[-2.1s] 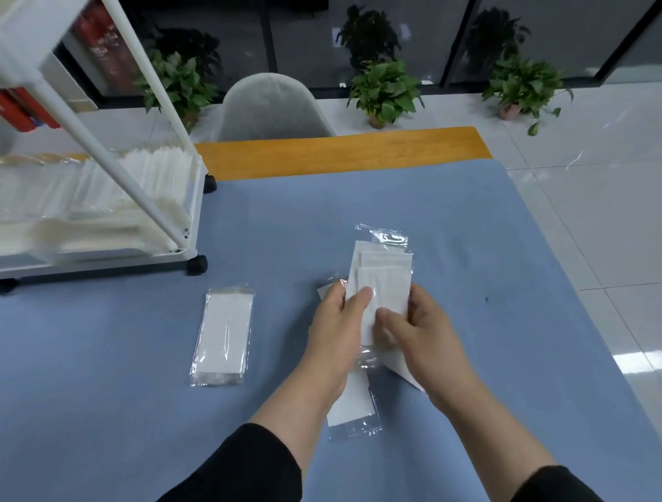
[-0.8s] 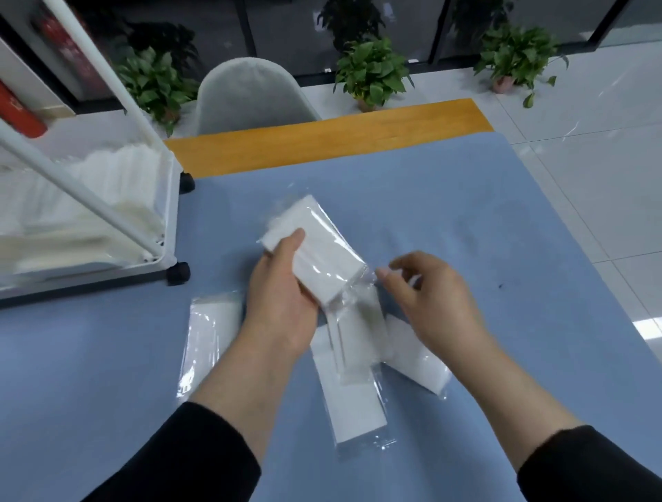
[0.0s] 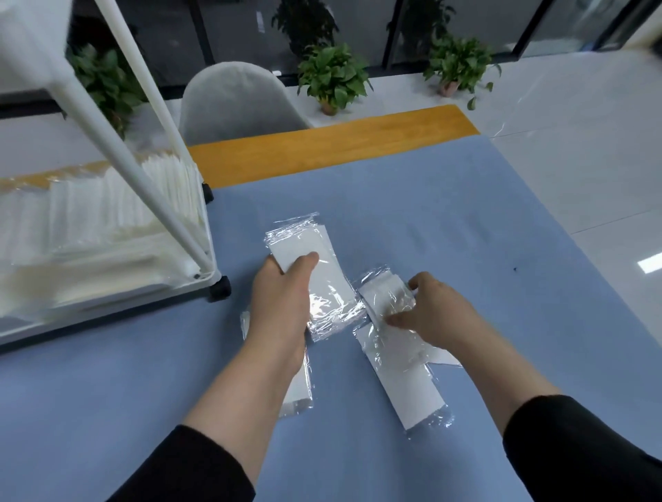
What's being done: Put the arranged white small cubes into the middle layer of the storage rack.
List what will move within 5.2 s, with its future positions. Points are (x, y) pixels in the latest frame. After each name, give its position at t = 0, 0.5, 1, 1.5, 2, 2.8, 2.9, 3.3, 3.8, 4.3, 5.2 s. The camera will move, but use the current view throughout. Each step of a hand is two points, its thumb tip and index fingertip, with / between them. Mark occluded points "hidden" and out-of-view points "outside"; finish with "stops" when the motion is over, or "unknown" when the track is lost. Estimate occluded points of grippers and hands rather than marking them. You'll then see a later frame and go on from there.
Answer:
stack of white plastic-wrapped packets: (312, 276) (324, 282) (378, 305) (372, 309) (376, 321) (357, 292) (364, 294) (345, 294) (328, 283) (389, 323) (428, 317)
small bunch of white wrapped packets: (389, 303) (422, 279) (444, 252) (450, 247) (481, 239) (431, 277) (420, 285) hidden hidden hidden hidden
white packet in clear wrapper: (440, 354) (449, 344) (418, 329) (417, 327) (418, 331) (383, 272) hidden hidden hidden hidden hidden
left hand: (318, 253)/(318, 250) (327, 264)/(329, 261) (398, 284)/(398, 278) (378, 288)/(392, 288) (400, 313)/(398, 304) (359, 257)/(365, 261) (363, 250)/(372, 263) (361, 273)/(357, 270) (343, 258)/(339, 254) (394, 277)/(401, 283) (387, 292)/(404, 305)
right hand: (385, 317)/(409, 294) (418, 277)/(426, 284) (435, 249)/(430, 250) (442, 249)/(440, 250) (473, 239)/(472, 237) (431, 277)/(429, 263) (415, 283)/(413, 273) (401, 326)/(415, 307) (385, 357)/(411, 363) (387, 319)/(404, 307) (429, 334)/(429, 295)

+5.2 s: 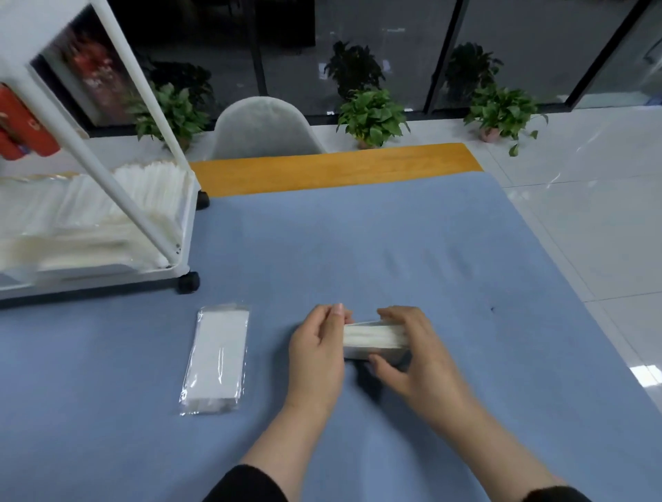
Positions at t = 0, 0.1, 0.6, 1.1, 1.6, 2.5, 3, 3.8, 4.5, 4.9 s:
stack of white plastic-wrapped packets: (372, 340) (369, 340) (236, 329) (222, 338) (225, 320) (220, 357) (211, 362) outside outside outside
neat pile of white wrapped packets: (216, 358) (216, 358) (216, 358) (215, 385) (223, 346) (216, 373) (207, 377) outside outside outside
left hand: (334, 307)/(349, 322) (337, 300)/(349, 315) (234, 325)/(240, 316) (218, 332)/(200, 337) (224, 327)/(218, 333) (181, 330)/(193, 331) (142, 335)/(184, 321) outside outside outside
right hand: (373, 359)/(377, 316) (380, 357)/(374, 328) (243, 347)/(246, 345) (213, 358)/(259, 324) (212, 341)/(221, 347) (229, 386)/(235, 316) (245, 386)/(227, 356) (2, 415)/outside unknown

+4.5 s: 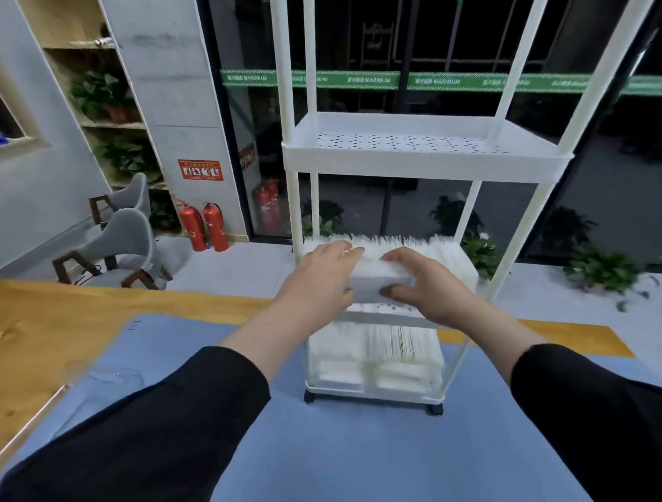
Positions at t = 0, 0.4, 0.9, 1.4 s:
stack of white plastic-wrapped packets: (374, 277) (366, 287) (368, 286) (362, 293)
neat pile of white wrapped packets: (374, 287) (364, 293) (366, 291) (361, 299)
left hand: (347, 283)/(359, 246) (336, 288)/(354, 270) (341, 287)/(356, 267) (331, 289)/(350, 280)
right hand: (384, 290)/(383, 268) (370, 298)/(368, 278) (371, 297)/(367, 276) (366, 305)/(365, 279)

